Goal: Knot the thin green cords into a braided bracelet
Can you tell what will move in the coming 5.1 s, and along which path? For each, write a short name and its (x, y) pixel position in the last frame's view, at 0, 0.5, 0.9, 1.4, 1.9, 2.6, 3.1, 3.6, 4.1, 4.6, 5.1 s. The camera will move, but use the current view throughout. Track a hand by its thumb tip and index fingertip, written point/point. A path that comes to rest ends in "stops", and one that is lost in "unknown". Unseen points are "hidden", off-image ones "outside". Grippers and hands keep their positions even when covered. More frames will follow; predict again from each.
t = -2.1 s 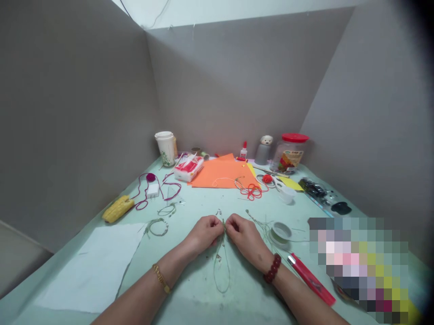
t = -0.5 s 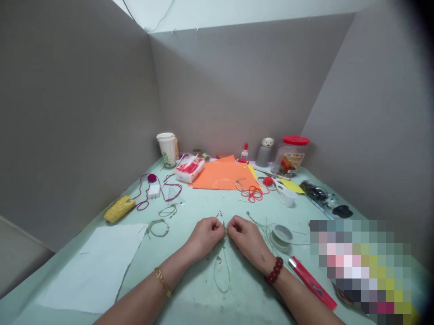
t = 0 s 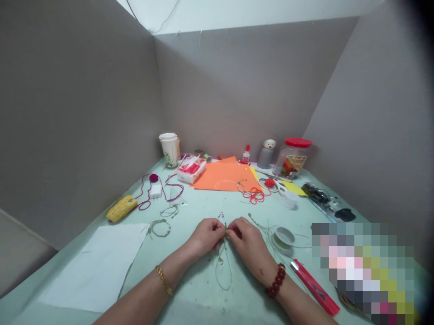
thin green cord bracelet with beads: (224, 255) (225, 253) (224, 249) (225, 247) (226, 246) (226, 243) (226, 247) (229, 252) (229, 256) (225, 253) (226, 253)
right hand: (232, 230)/(231, 236) (234, 228)/(234, 233) (234, 221)/(233, 226) (239, 223)/(236, 225) (234, 222)/(234, 228) (240, 236)/(241, 242) (235, 247)/(236, 250) (257, 273)/(253, 282) (259, 280)/(256, 285) (243, 239)/(238, 243) (236, 237)/(234, 231)

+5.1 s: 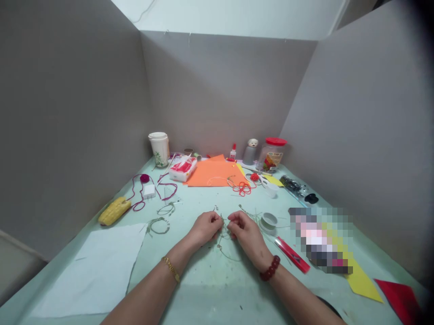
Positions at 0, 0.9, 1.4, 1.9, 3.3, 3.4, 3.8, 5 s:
right hand: (232, 224)/(230, 220) (227, 221)/(225, 222) (224, 222)/(227, 221) (234, 210)/(238, 216) (237, 239)/(237, 238) (239, 239)/(240, 239) (236, 221)/(232, 218) (228, 221)/(231, 224)

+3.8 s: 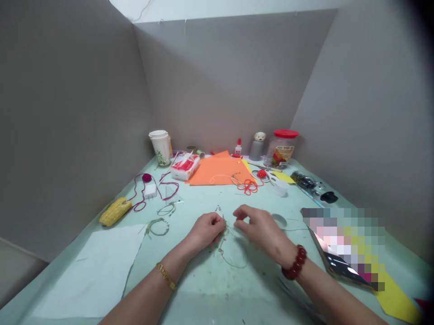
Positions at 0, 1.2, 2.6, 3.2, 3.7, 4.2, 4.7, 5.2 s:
left hand: (225, 225)/(222, 229) (216, 220)/(221, 220) (222, 227)/(221, 230) (217, 226)/(214, 232) (223, 209)/(221, 221) (225, 221)/(222, 220) (224, 222)/(221, 221) (220, 223)/(221, 229)
right hand: (239, 224)/(235, 221) (230, 224)/(234, 227) stops

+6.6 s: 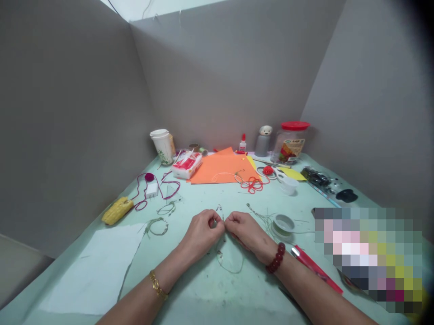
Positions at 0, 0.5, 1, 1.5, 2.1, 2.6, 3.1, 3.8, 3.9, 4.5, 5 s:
left hand: (218, 224)/(221, 226) (219, 221)/(217, 227) (214, 219)/(214, 220) (220, 220)/(214, 218) (219, 216)/(217, 221) (211, 216)/(213, 210) (210, 208)/(211, 212) (221, 220)/(220, 224) stops

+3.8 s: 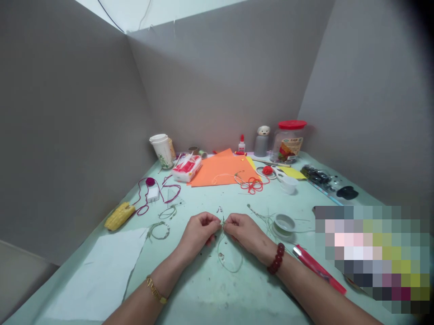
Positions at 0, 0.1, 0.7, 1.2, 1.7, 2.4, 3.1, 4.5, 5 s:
right hand: (227, 228)/(229, 232) (227, 228)/(229, 232) (227, 227)/(230, 232) (227, 226)/(231, 233) (228, 226)/(230, 232) (229, 226)/(230, 232) (230, 222)/(222, 216) (230, 223)/(226, 224) (228, 225)/(223, 228)

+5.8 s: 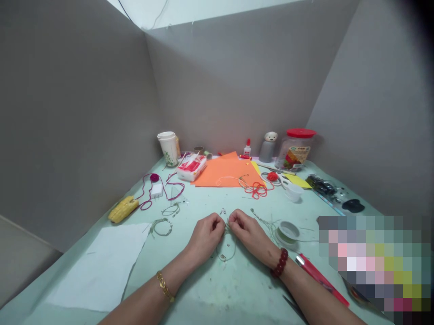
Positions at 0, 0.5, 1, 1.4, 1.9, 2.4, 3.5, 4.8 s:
left hand: (221, 223)/(224, 231) (224, 225)/(227, 229) (218, 218)/(217, 223) (210, 209)/(209, 217) (221, 235)/(222, 235) (214, 227)/(215, 233) (214, 230)/(216, 233) (221, 229)/(225, 233)
right hand: (232, 223)/(231, 227) (231, 222)/(231, 227) (233, 223)/(232, 226) (233, 222)/(233, 225) (234, 230)/(232, 227) (232, 232)/(232, 233) (239, 293)/(229, 293) (235, 227)/(233, 235)

